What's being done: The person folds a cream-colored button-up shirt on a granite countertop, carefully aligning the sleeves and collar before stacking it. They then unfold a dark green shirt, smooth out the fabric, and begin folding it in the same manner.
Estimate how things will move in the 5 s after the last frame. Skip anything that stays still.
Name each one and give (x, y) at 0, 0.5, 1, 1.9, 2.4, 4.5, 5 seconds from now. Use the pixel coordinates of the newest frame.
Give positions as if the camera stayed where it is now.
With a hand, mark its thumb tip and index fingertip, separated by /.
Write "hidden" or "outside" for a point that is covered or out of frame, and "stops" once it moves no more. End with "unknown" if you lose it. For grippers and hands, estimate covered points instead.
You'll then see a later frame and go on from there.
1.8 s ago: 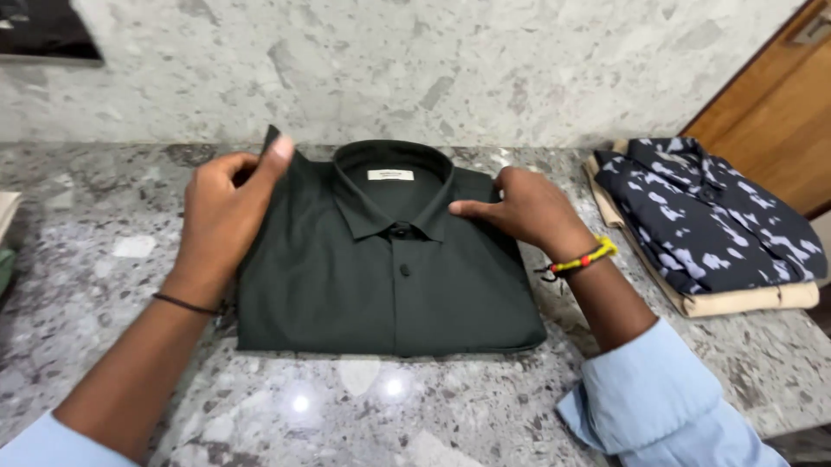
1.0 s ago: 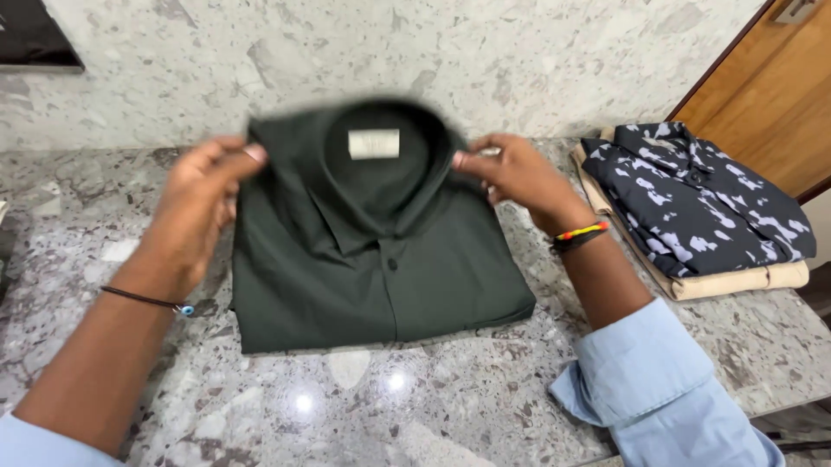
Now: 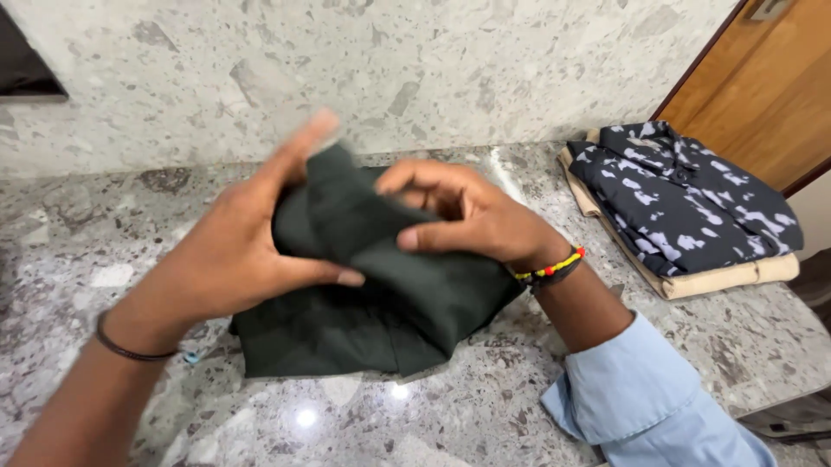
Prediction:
dark green button-up shirt: (377, 279) (347, 129) (328, 306) (376, 318) (388, 324) (373, 287) (377, 288)
right hand: (411, 233)/(398, 194) (512, 147)/(492, 140) (496, 274)/(509, 280) (792, 202)/(783, 207) (576, 211)/(557, 208) (619, 227)/(664, 215) (627, 189)/(628, 188)

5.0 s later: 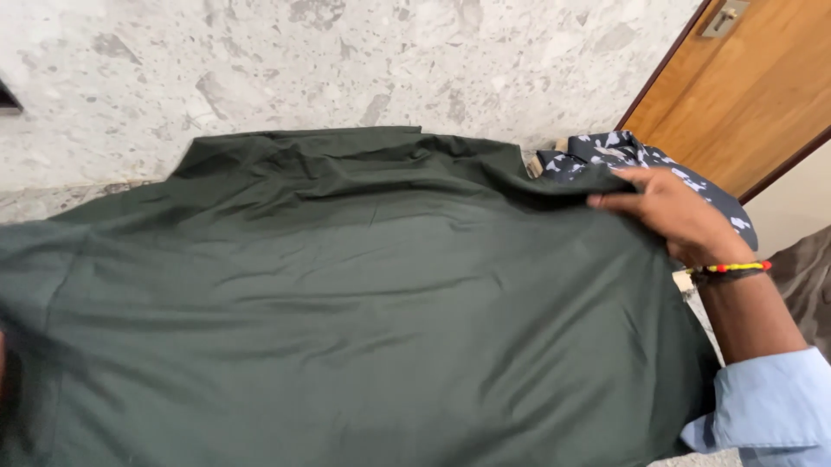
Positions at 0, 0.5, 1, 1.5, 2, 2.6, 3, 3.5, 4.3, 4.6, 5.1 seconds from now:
dark green button-up shirt: (364, 305) (370, 315) (367, 316) (325, 298) (342, 298) (342, 298) (338, 305) (307, 311) (317, 323) stops
right hand: (600, 201)/(602, 200) (596, 214)/(642, 219) (588, 184)/(610, 208) (572, 175)/(596, 193) (554, 272)/(596, 247) (542, 411)/(540, 378) (500, 304)/(496, 248) (462, 277)/(465, 227) (540, 371)/(534, 316) (416, 384)/(417, 303) (522, 363)/(527, 295)

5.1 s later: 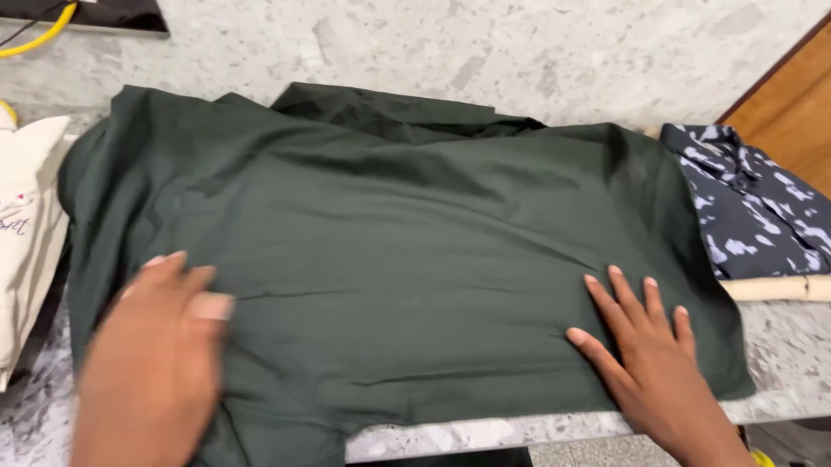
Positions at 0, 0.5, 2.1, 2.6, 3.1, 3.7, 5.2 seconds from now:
dark green button-up shirt: (396, 266) (389, 282) hidden (385, 273) (382, 216) (374, 238) (389, 266)
left hand: (201, 310)/(183, 282) (88, 337)/(52, 353) unknown
right hand: (579, 340)/(594, 277) (594, 346)/(607, 282) outside/(661, 416) (774, 418)/(743, 389) (605, 189)/(609, 182) (581, 373)/(596, 285) unknown

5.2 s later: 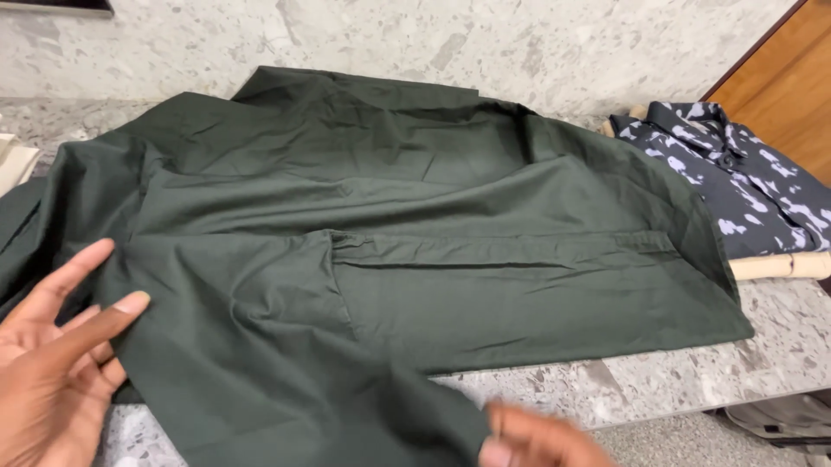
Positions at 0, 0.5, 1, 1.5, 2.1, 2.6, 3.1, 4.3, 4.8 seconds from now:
dark green button-up shirt: (370, 246) (377, 250) (397, 251) (382, 249) (387, 245) (379, 252) (398, 250) (398, 240) (399, 266)
left hand: (120, 312)/(96, 248) (130, 348)/(94, 281) (356, 275)/(370, 250) (299, 212)/(281, 198) (227, 390)/(262, 268) (220, 388)/(268, 318) (341, 254)/(339, 241) (373, 332)/(385, 251) (412, 402)/(389, 288)

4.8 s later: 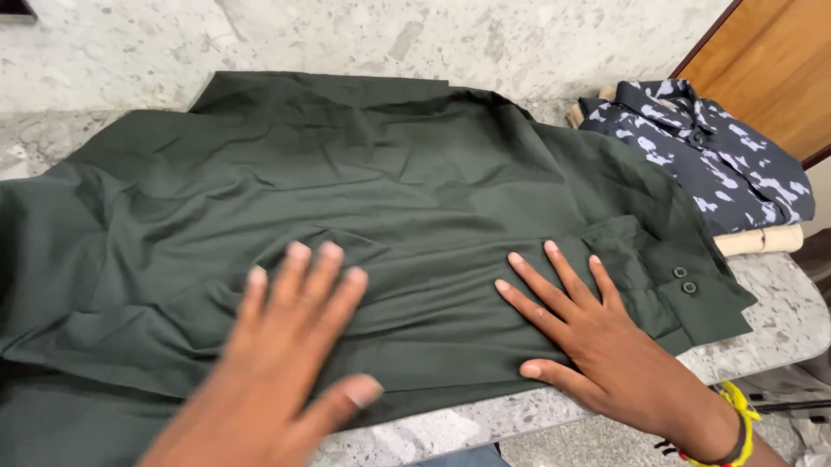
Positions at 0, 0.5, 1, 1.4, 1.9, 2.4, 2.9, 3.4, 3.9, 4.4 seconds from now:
dark green button-up shirt: (364, 259) (360, 265) (358, 257) (382, 268) (383, 264) (374, 269) (378, 275) (369, 271) (357, 247) (367, 241)
right hand: (521, 368)/(500, 285) (505, 367)/(488, 281) (555, 325)/(547, 249) (553, 370)/(552, 275) (591, 336)/(593, 269) (697, 308)/(740, 309) (669, 287)/(735, 294) (669, 286)/(731, 273) (539, 124)/(551, 118) (555, 123)/(562, 137)

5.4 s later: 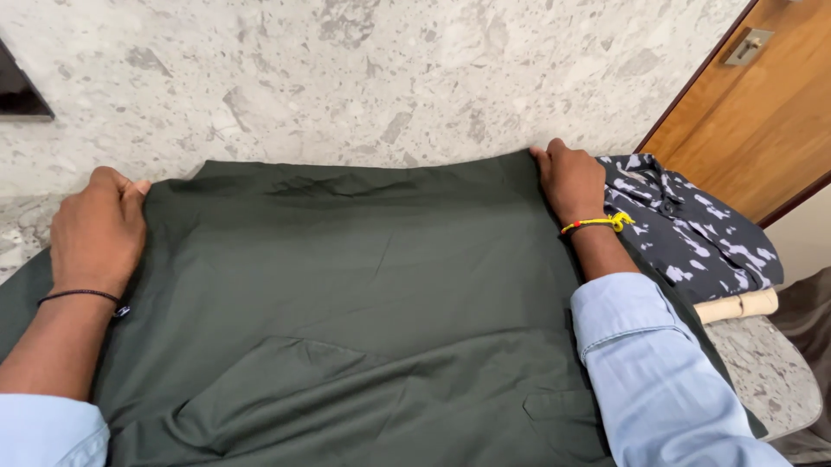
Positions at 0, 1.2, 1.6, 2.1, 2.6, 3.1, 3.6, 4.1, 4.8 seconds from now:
dark green button-up shirt: (357, 311) (352, 327) (355, 323) (352, 322) (347, 337) (344, 378) (343, 389) (341, 393) (330, 399)
left hand: (144, 184)/(124, 205) (261, 220)/(211, 183) (195, 204)/(165, 196) (186, 196)/(171, 190) (78, 254)/(53, 236) (126, 406)/(125, 379) outside/(95, 456) (272, 393)/(225, 341) (184, 392)/(169, 375)
right hand: (534, 150)/(553, 162) (402, 214)/(440, 177) (506, 187)/(493, 162) (509, 187)/(503, 165) (627, 191)/(628, 176) (610, 355)/(580, 326) (623, 372)/(600, 344) (309, 207)/(363, 235) (358, 203)/(324, 164)

